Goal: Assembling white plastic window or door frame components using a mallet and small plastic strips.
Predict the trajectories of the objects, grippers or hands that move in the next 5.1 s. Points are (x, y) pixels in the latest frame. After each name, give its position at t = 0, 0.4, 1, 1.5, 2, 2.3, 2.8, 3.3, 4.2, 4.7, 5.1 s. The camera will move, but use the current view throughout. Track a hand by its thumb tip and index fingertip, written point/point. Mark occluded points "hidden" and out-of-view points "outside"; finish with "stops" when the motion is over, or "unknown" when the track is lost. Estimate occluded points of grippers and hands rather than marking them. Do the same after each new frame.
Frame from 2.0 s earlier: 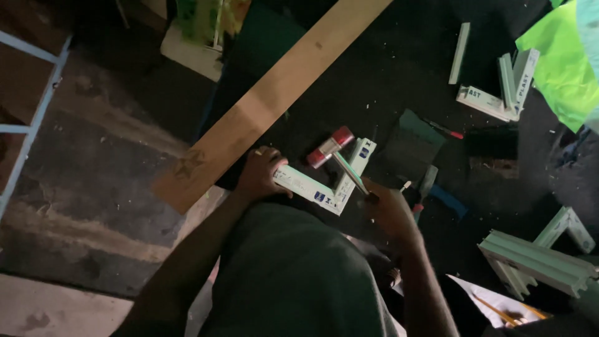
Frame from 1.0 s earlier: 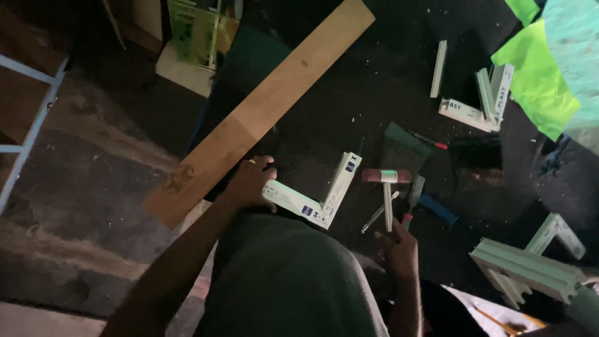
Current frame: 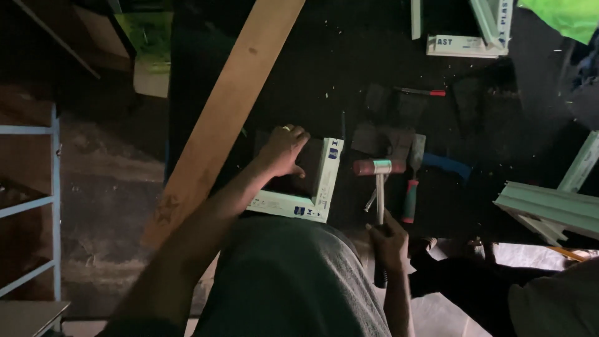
white L-shaped plastic frame corner: (317, 208) (317, 208) (321, 207) (317, 203) (311, 200) (298, 200) (284, 189) (289, 194) (318, 196) (318, 196) (324, 200)
red-headed mallet: (380, 204) (377, 202) (388, 196) (425, 186) (449, 179) (450, 188) stops
chisel with red and green handle: (413, 181) (413, 181) (413, 181) (413, 181) (413, 181) (413, 181) (409, 183) (394, 198) (336, 228) (344, 213) (341, 180)
dark square glass pane: (289, 163) (296, 161) (304, 148) (304, 148) (304, 148) (304, 148) (304, 148) (304, 148) (296, 147) (295, 150) (289, 159)
left hand: (303, 176)/(306, 137) (313, 175)/(309, 134) (272, 192)/(251, 197) (274, 190)/(245, 198) (258, 181)/(238, 177) (255, 160)/(237, 152) (264, 130)/(249, 118) (274, 177)/(248, 143) (298, 140)/(300, 112) (296, 143)/(292, 118) (291, 151)/(283, 131)
right hand: (369, 229)/(379, 207) (365, 223)/(376, 204) (371, 212)/(380, 198) (410, 196)/(418, 188) (447, 200)/(455, 190) (445, 198)/(452, 196) (402, 196)/(409, 193) (386, 218)/(395, 195) (344, 242)/(338, 227) (331, 225)/(349, 209) (319, 194)/(342, 191)

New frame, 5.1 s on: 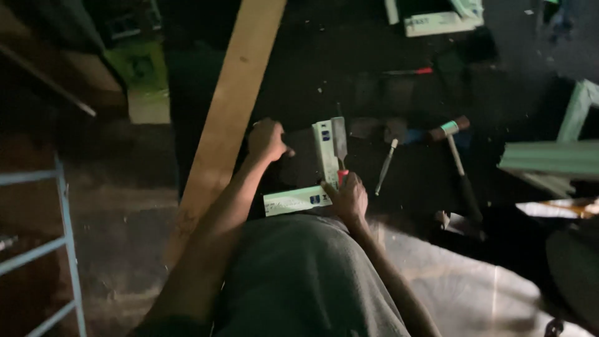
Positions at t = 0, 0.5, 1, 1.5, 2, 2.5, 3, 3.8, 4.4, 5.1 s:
white L-shaped plastic frame corner: (328, 192) (340, 198) (339, 196) (336, 188) (334, 186) (336, 182) (337, 186) (343, 180) (339, 189) (339, 177)
chisel with red and green handle: (342, 169) (351, 177) (370, 191) (348, 207) (338, 202) (334, 190) (343, 217) (352, 217) (355, 227) (331, 214)
short white plastic strip: (293, 192) (293, 192) (293, 192) (293, 192) (293, 192) (293, 192) (293, 192) (293, 192) (293, 192) (331, 165)
dark square glass pane: (288, 157) (300, 117) (295, 114) (295, 114) (295, 114) (295, 114) (295, 114) (295, 114) (295, 114) hidden
left hand: (289, 150)/(279, 132) (300, 112)/(290, 85) (310, 212)/(301, 185) (307, 190)/(298, 182) (308, 185)/(296, 180) (310, 185)/(299, 179) (314, 194)/(305, 171) (317, 190)/(302, 177) (314, 187)/(300, 183) (312, 200)/(303, 165)
right hand: (323, 186)/(344, 180) (337, 190)/(351, 184) (369, 210)/(373, 195) (370, 239)/(357, 208) (359, 228)/(348, 210) (358, 214)/(356, 211) (354, 244)/(350, 229) (360, 237)/(353, 223) (360, 247)/(356, 228) (327, 245)/(323, 229)

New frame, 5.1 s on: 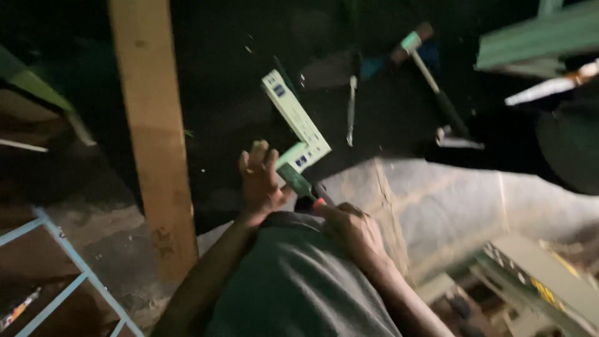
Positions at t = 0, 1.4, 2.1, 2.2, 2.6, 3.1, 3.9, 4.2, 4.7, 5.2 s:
white L-shaped plastic frame corner: (314, 150) (324, 146) (292, 168) (289, 169) (279, 172) (286, 172) stops
chisel with red and green handle: (316, 200) (399, 115) stops
short white plastic strip: (289, 155) (346, 132) (423, 91) stops
white plastic strip: outside outside outside outside outside (320, 85) (299, 68) (289, 79) (304, 74) (307, 71)
dark square glass pane: hidden hidden hidden hidden hidden (273, 100) (291, 118) (292, 108) (286, 104) (283, 105)
left hand: (298, 182)/(273, 151) (326, 157)/(326, 131) (247, 165)/(233, 152) (256, 161)/(221, 164) (270, 165)/(230, 148) (268, 108)/(245, 56) (269, 109)/(264, 101) (262, 92)/(255, 90) (272, 66)/(266, 63) (270, 69)/(267, 59)
right hand: (329, 223)/(320, 208) (351, 121)/(351, 115) (384, 53)/(392, 42) (337, 13)/outside outside (325, 111)/(326, 100) (309, 103)/(316, 59) (314, 77)/(313, 67) (312, 96)/(317, 86) (312, 97)/(321, 94)

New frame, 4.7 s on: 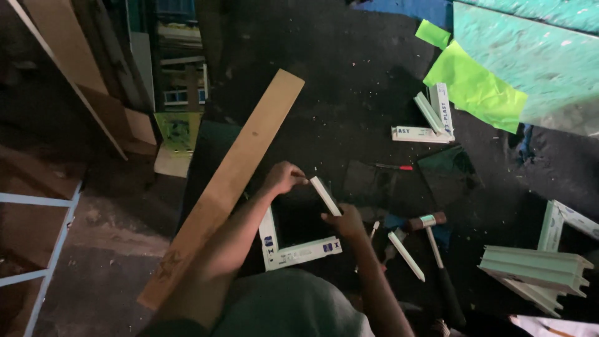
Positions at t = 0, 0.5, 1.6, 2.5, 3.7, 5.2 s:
white plastic strip: (327, 198) (329, 197) (321, 207) (339, 200) (316, 224) (307, 224)
left hand: (306, 181)/(303, 177) (303, 182)/(304, 175) (279, 201)/(276, 184) (275, 212)/(271, 190) (296, 234)/(295, 216) (285, 234)/(283, 223)
right hand: (323, 216)/(329, 212) (322, 217)/(329, 219) (318, 225)/(329, 224) (333, 219)/(340, 215) (324, 233)/(324, 220) (334, 221)/(330, 210)

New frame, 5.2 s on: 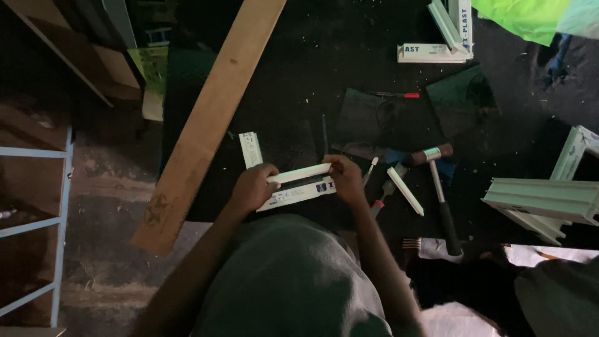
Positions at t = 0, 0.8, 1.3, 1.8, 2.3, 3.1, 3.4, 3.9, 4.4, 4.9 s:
white plastic strip: (299, 173) (285, 162) (305, 181) stops
left hand: (278, 185)/(275, 174) (288, 159)/(275, 146) (304, 187)/(310, 171) (278, 196)/(285, 184) (271, 194)/(272, 187) stops
right hand: (330, 169)/(326, 158) (294, 202)/(293, 185) (320, 181)/(317, 171) (327, 181)/(327, 173) (324, 180)/(325, 173) (325, 181)/(327, 174) (325, 181)/(326, 175) (325, 180)/(328, 174) (326, 182)/(329, 176) (332, 180)/(329, 172)

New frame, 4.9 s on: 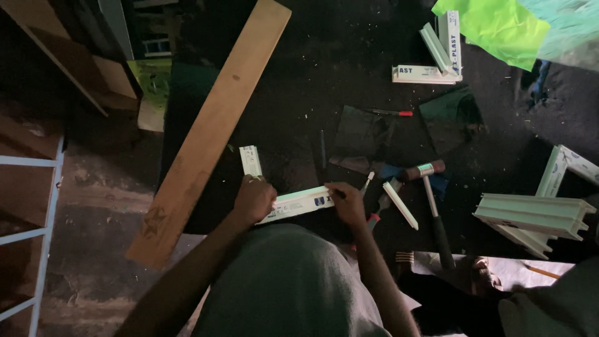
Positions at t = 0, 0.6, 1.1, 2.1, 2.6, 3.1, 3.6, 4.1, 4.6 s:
white L-shaped plastic frame corner: (266, 212) (268, 210) (269, 208) (264, 198) (260, 201) (252, 194) stops
red-headed mallet: (432, 203) (432, 203) (432, 203) (432, 203) (432, 203) (432, 203) (432, 203) (430, 209) (409, 215)
left hand: (272, 206)/(272, 202) (282, 226)/(280, 196) (283, 217)/(283, 199) (306, 221)/(304, 191) (310, 220)/(303, 194) (305, 220)/(304, 193) (309, 220)/(303, 192) stops
right hand: (331, 193)/(327, 185) (322, 200)/(325, 183) (315, 214)/(319, 187) (299, 216)/(310, 189) (367, 220)/(382, 224) (373, 223)/(372, 212) (368, 216)/(368, 226) (432, 227)/(437, 221) (393, 233)/(397, 233)

